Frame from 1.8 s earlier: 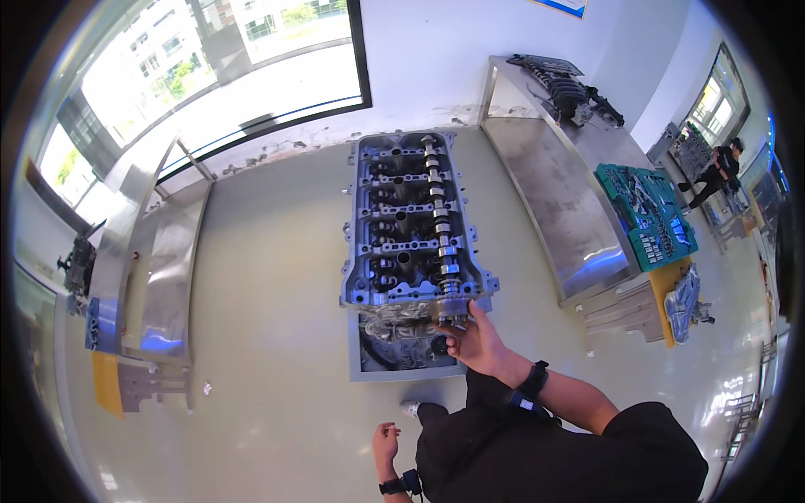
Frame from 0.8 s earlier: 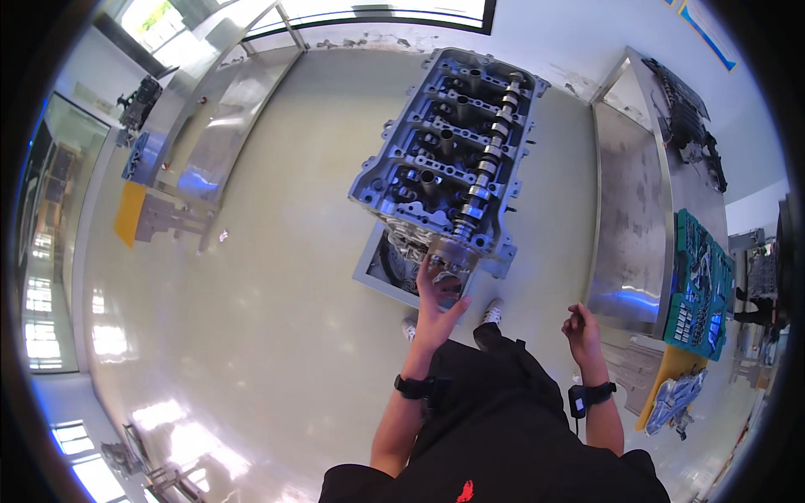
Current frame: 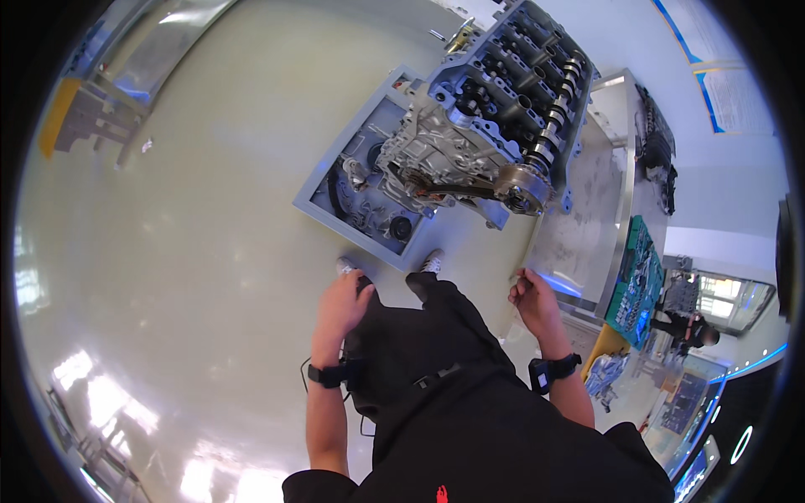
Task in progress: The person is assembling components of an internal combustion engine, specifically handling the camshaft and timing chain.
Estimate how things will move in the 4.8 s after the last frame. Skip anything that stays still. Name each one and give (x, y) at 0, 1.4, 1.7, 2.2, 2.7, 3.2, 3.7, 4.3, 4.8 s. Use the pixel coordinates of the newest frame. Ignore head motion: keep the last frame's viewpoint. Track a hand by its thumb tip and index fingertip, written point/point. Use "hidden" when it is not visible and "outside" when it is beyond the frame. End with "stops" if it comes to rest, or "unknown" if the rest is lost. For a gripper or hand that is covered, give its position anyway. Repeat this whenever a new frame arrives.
steel camshaft with sprocket hub: (555, 123) (555, 123) (555, 123) (555, 123) (555, 123) (549, 99) (558, 83) stops
left hand: (371, 290)/(362, 276) (372, 240)/(374, 224) (433, 201)/(425, 165) (470, 192)/(426, 163) (463, 192)/(425, 170) (482, 207)/(425, 185) (488, 223)/(424, 213) (473, 215)/(436, 207) (472, 226)/(435, 208)
right hand: (531, 271)/(519, 274) (542, 238)/(526, 230) (547, 286)/(539, 281) (557, 264)/(549, 262) (567, 240)/(560, 240) (602, 148)/(602, 145) (563, 65)/(552, 53) stops

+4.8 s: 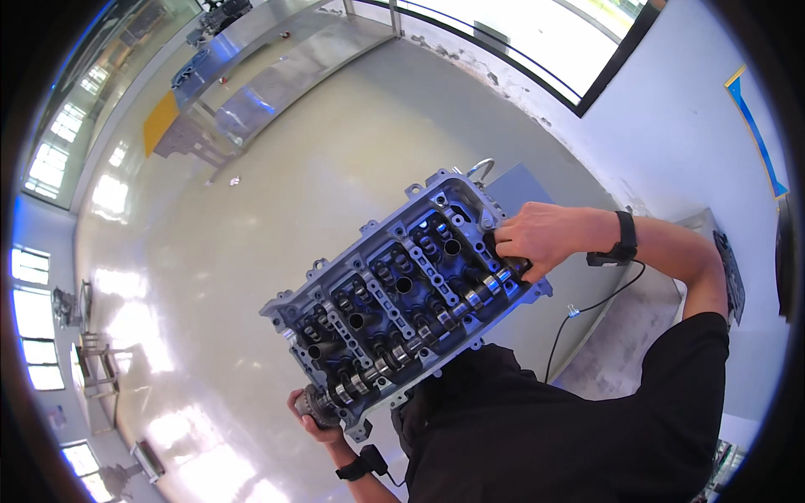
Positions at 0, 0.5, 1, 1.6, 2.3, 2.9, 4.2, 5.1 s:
steel camshaft with sprocket hub: (421, 337) (421, 341) (366, 291) (362, 274) (359, 284) (362, 279) (364, 280) (381, 284)
left hand: (304, 418)/(300, 389) (304, 417)/(300, 392) (245, 388)/(247, 360) (253, 349)/(265, 333) (262, 333)/(275, 327) (255, 342)/(264, 326) (286, 349)/(271, 335) (242, 373)/(252, 356)
right hand: (527, 276)/(520, 254) (531, 280)/(519, 259) (498, 213)/(478, 189) (480, 182)/(471, 166) (522, 225)/(514, 213) (547, 277)/(543, 267) (555, 334)/(552, 335) (559, 272)/(555, 274)

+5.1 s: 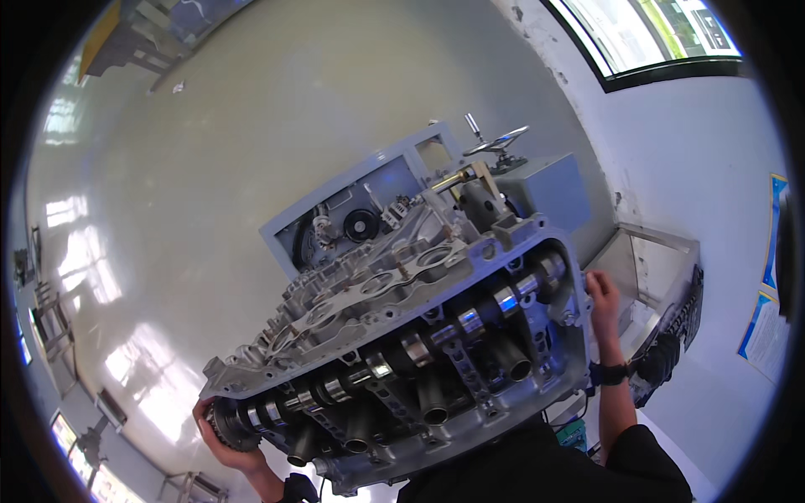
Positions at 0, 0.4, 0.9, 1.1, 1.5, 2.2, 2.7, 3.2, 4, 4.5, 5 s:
steel camshaft with sprocket hub: (395, 360) (406, 341) (406, 353) (407, 354) (401, 342) (381, 320) (380, 317) (397, 334) (377, 299) (263, 265) hidden
left hand: (203, 423)/(208, 395) (206, 407)/(214, 385) (207, 411)/(215, 388) (207, 412)/(217, 390) (209, 414)/(214, 389) (201, 392)/(212, 375) (201, 396)/(208, 379) (210, 418)/(211, 390) (209, 404)/(214, 373) (289, 369)/(285, 358) (499, 279)/(491, 280)
right hand: (583, 295)/(577, 293) (586, 257)/(579, 226) (580, 269)/(577, 238) (581, 271)/(579, 240) (583, 270)/(577, 231) (582, 277)/(580, 269) (577, 281)/(575, 276) (584, 292)/(580, 278) (608, 318)/(609, 298) (569, 352)/(570, 351) (585, 376)/(581, 373)

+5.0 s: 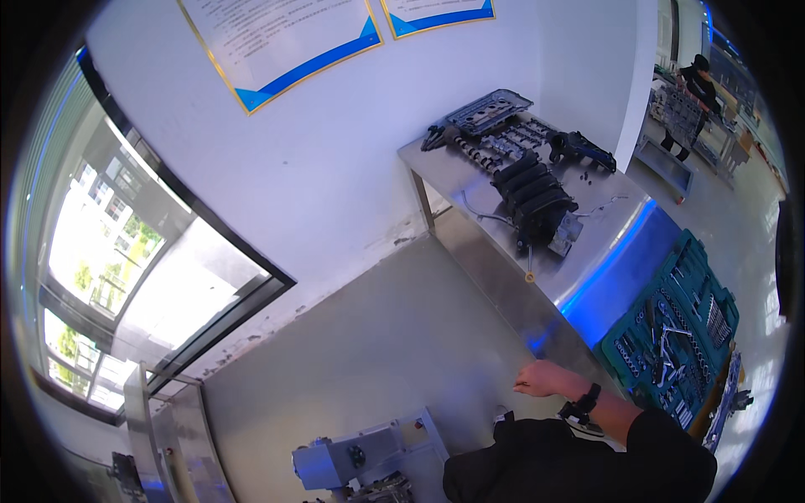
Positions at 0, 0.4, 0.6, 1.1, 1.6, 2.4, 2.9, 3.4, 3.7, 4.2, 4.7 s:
steel camshaft with sprocket hub: (474, 153) (474, 153) (474, 153) (474, 153) (474, 153) (479, 152) (484, 168) (483, 170) (483, 160) (476, 160) (424, 196)
left hand: (420, 445)/(425, 447) (379, 423)/(387, 430) (397, 399)/(401, 405) (372, 257)/(374, 263) (394, 194)/(397, 197) (444, 137)/(461, 128) (447, 139)/(463, 129) (448, 141)/(463, 133) (449, 141)/(463, 130) (446, 122)/(463, 107) (430, 159)/(456, 170)
right hand: (513, 388)/(517, 383) (504, 310)/(505, 305) (496, 211)/(494, 199) (483, 76)/(480, 63) (517, 77)/(524, 77) (480, 175)/(487, 176) (516, 188)/(519, 191) (515, 190)/(518, 193) (512, 160)/(517, 159) (495, 152)/(506, 146) (386, 216)/(392, 222)

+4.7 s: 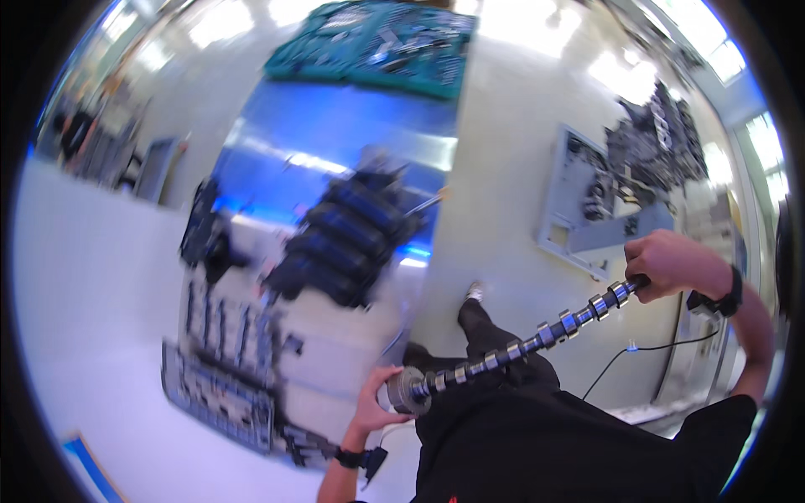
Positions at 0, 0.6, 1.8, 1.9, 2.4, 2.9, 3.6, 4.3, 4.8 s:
steel camshaft with sprocket hub: (522, 348) (667, 205) (660, 101) (664, 96) (674, 114) (668, 120) (667, 122) stops
left hand: (416, 419)/(403, 374) (532, 210)/(542, 225) (608, 31)/(608, 47) (623, 35)/(622, 51) (659, 87)/(655, 97) stops
right hand: (646, 292)/(642, 281) (739, 211)/(737, 213) (701, 148)/(698, 162) (706, 146)/(701, 161) (702, 160)/(698, 167) (695, 168)/(691, 170) (696, 167)/(693, 169) (686, 165)/(687, 169) (683, 163)/(684, 167)

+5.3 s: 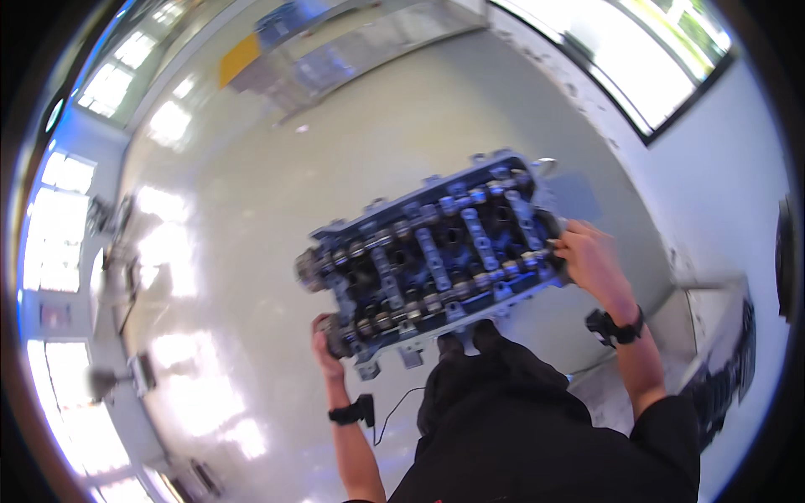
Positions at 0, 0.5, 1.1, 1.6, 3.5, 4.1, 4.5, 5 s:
steel camshaft with sprocket hub: (447, 297) (441, 297) (477, 281) (477, 281) (477, 281) (477, 281) (477, 281) hidden
left hand: (319, 334)/(331, 316) (327, 325)/(343, 309) (329, 387)/(337, 391) (315, 434)/(327, 435) (378, 390)/(386, 390) (286, 384)/(292, 384) (279, 335)/(286, 332) (312, 322)/(319, 319)
right hand: (564, 251)/(570, 252) (572, 259)/(573, 255) (425, 381)/(436, 386) (362, 364)/(371, 366) (467, 474)/(464, 476) (407, 428)/(411, 433) (378, 402)/(379, 397) (366, 327)/(368, 330)

